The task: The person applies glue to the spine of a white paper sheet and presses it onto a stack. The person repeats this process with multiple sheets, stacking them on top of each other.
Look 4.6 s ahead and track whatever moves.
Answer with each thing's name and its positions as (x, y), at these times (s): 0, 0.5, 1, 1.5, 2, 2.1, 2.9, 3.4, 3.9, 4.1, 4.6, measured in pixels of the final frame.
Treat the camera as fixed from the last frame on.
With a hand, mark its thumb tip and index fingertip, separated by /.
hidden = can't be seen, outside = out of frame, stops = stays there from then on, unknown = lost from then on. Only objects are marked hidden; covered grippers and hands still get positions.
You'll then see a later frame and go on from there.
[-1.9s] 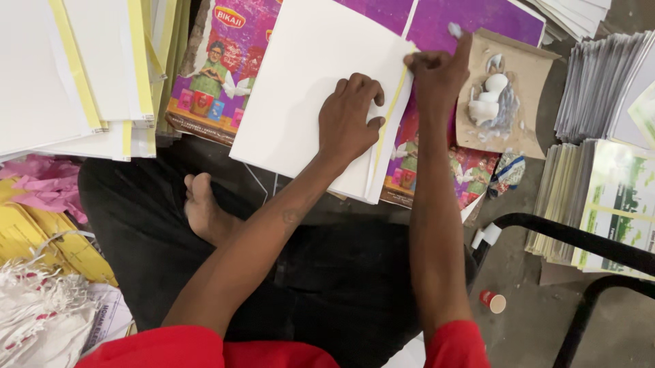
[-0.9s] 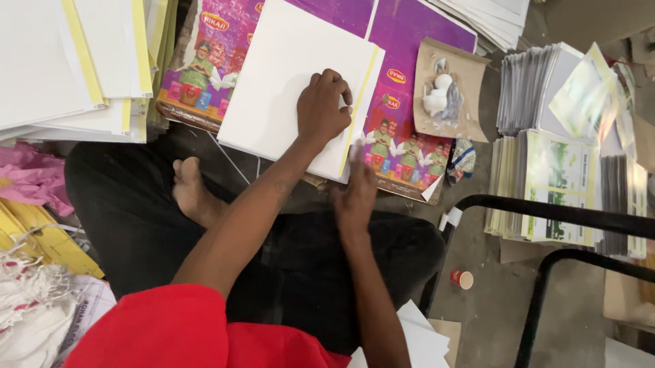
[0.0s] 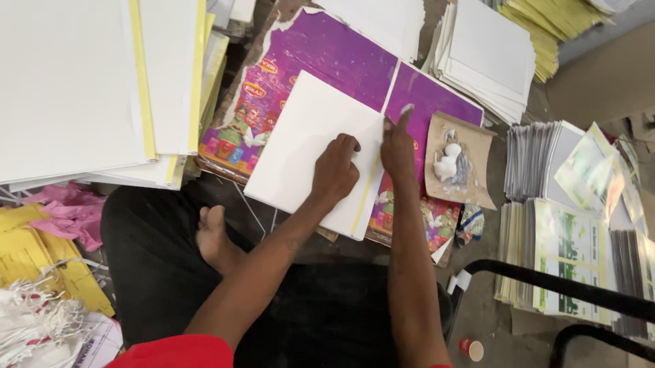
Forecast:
white paper sheet with yellow edge: (317, 151) (323, 153) (329, 153) (347, 132) (156, 78) (111, 69) (74, 102) stops
left hand: (345, 162)/(354, 149) (346, 159)/(355, 151) (346, 158)/(355, 152) (283, 128)/(266, 104) (77, 85)/(79, 113) (54, 80)/(56, 96) (261, 183)/(286, 152) (352, 163)/(364, 155) (351, 165)/(361, 152) (349, 164)/(360, 152) (347, 160)/(355, 151)
right hand: (389, 127)/(414, 107) (394, 139)/(424, 115) (388, 133)/(426, 114) (396, 164)/(456, 152) (393, 219)/(443, 209) (416, 221)/(460, 211) (449, 197)/(447, 179) (404, 169)/(405, 148) (406, 143)/(395, 120) (401, 160)/(387, 138) (375, 240)/(351, 222)

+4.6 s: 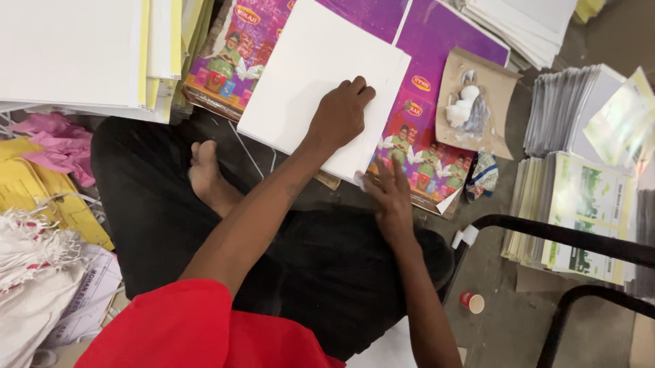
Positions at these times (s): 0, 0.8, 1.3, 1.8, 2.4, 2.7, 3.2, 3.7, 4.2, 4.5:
white paper sheet with yellow edge: (325, 90) (326, 92) (326, 85) (325, 84) (325, 85) (325, 89) (334, 103) (335, 101) (339, 97) (342, 94)
left hand: (359, 107)/(368, 96) (377, 124)/(366, 113) (370, 115)/(364, 113) (370, 118)/(367, 95) (369, 119)/(366, 109) (366, 123)/(367, 114) (372, 119)/(371, 107) (303, 100)/(275, 74) (300, 93)/(273, 74) (301, 94)/(273, 76)
right hand: (384, 193)/(359, 173) (400, 199)/(396, 168) (397, 154)/(430, 128) (390, 80)/(448, 52) (381, 101)/(434, 61) (363, 153)/(421, 118) (352, 188)/(398, 155) (369, 191)/(416, 179) (375, 190)/(420, 181) (378, 185)/(420, 172)

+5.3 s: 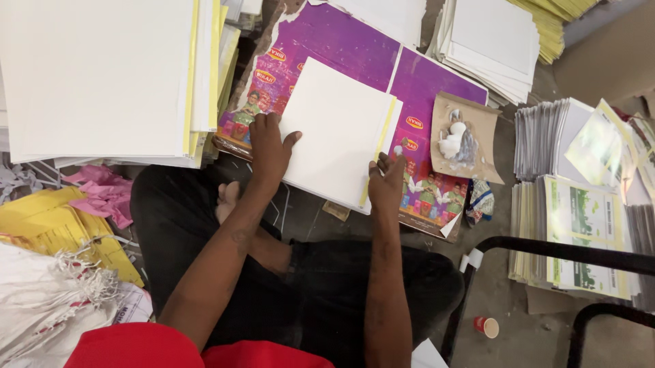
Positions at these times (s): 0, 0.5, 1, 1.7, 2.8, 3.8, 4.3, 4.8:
white paper sheet with yellow edge: (336, 131) (322, 88) (94, 54) (132, 77) stops
left hand: (299, 135)/(280, 119) (271, 108)/(269, 102) (38, 71)/(43, 77) (359, 140)/(364, 127) (356, 140)/(366, 124) (354, 136)/(361, 124) (366, 137)/(362, 124) (386, 164)/(359, 128)
right hand: (372, 161)/(397, 148) (363, 172)/(433, 158) (386, 208)/(408, 181) (403, 224)/(429, 202) (402, 123)/(404, 104) (357, 236)/(368, 195) (379, 234)/(396, 203) (383, 224)/(397, 198)

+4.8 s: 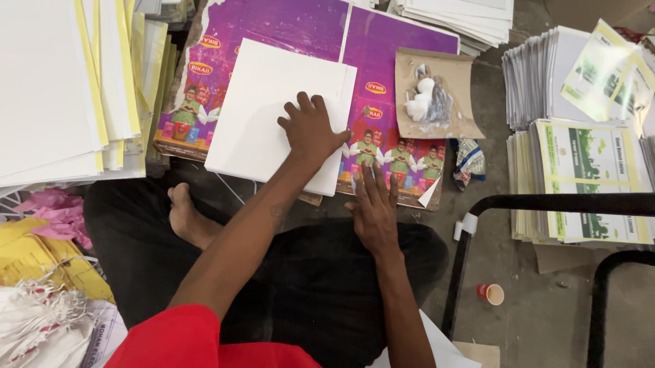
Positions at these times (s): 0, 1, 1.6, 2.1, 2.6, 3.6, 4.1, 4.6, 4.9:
white paper sheet with yellow edge: (283, 114) (280, 108) (281, 111) (282, 111) (280, 109) (258, 107) (76, 73) (62, 76) (62, 76)
left hand: (347, 138)/(311, 103) (323, 130)/(320, 127) (326, 133)/(318, 116) (324, 132)/(319, 116) (325, 131)/(322, 119) (230, 116)/(195, 86) (28, 79)/(7, 53) (56, 121)/(22, 95) (227, 179)/(211, 134)
right hand: (348, 201)/(355, 171) (353, 169)/(377, 135) (342, 83)/(383, 36) (340, 97)/(374, 46) (319, 175)/(363, 133) (331, 191)/(375, 171) (320, 194)/(364, 171) (306, 191)/(338, 159) (307, 192)/(337, 163)

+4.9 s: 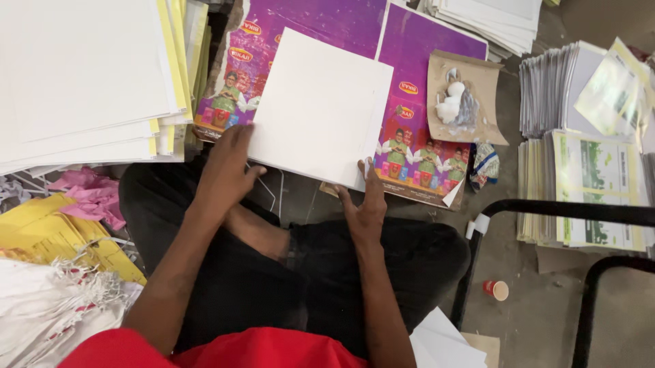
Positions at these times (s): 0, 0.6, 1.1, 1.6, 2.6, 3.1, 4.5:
left hand: (262, 169)/(251, 123) (256, 162)/(248, 128) (255, 159)/(252, 132) (244, 127)/(253, 94) (283, 31)/(291, 28) (284, 26)/(290, 25) (359, 126)/(366, 110)
right hand: (338, 186)/(372, 160) (344, 185)/(376, 161) (346, 182)/(373, 161) (348, 181)/(374, 159) (354, 179)/(377, 157) (354, 179)/(378, 157) (441, 160)/(450, 138)

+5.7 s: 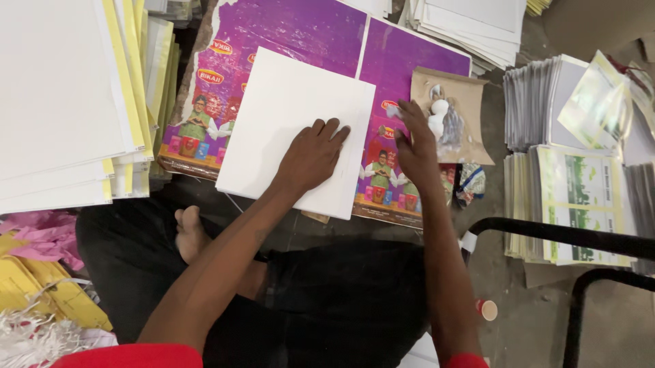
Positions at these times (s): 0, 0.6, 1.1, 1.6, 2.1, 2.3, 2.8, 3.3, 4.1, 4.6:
white paper sheet: (297, 131) (297, 131) (297, 131) (297, 131) (297, 131) (297, 131) (297, 131) (297, 131) (297, 131) (315, 149)
left hand: (335, 151)/(344, 129) (333, 150)/(344, 126) (333, 147)/(341, 126) (332, 147)/(341, 126) (335, 151)/(344, 130) (336, 148)/(351, 128) (345, 167)/(354, 155) (344, 171)/(354, 159) (342, 171)/(352, 158) (344, 160)/(349, 152)
right hand: (404, 136)/(402, 112) (388, 125)/(372, 107) (366, 200)/(344, 187) (368, 202)/(362, 181) (366, 206)/(356, 188) (376, 202)/(383, 180) (362, 183)/(373, 157) (362, 181)/(374, 156) (364, 171)/(392, 150) (351, 169)/(394, 139)

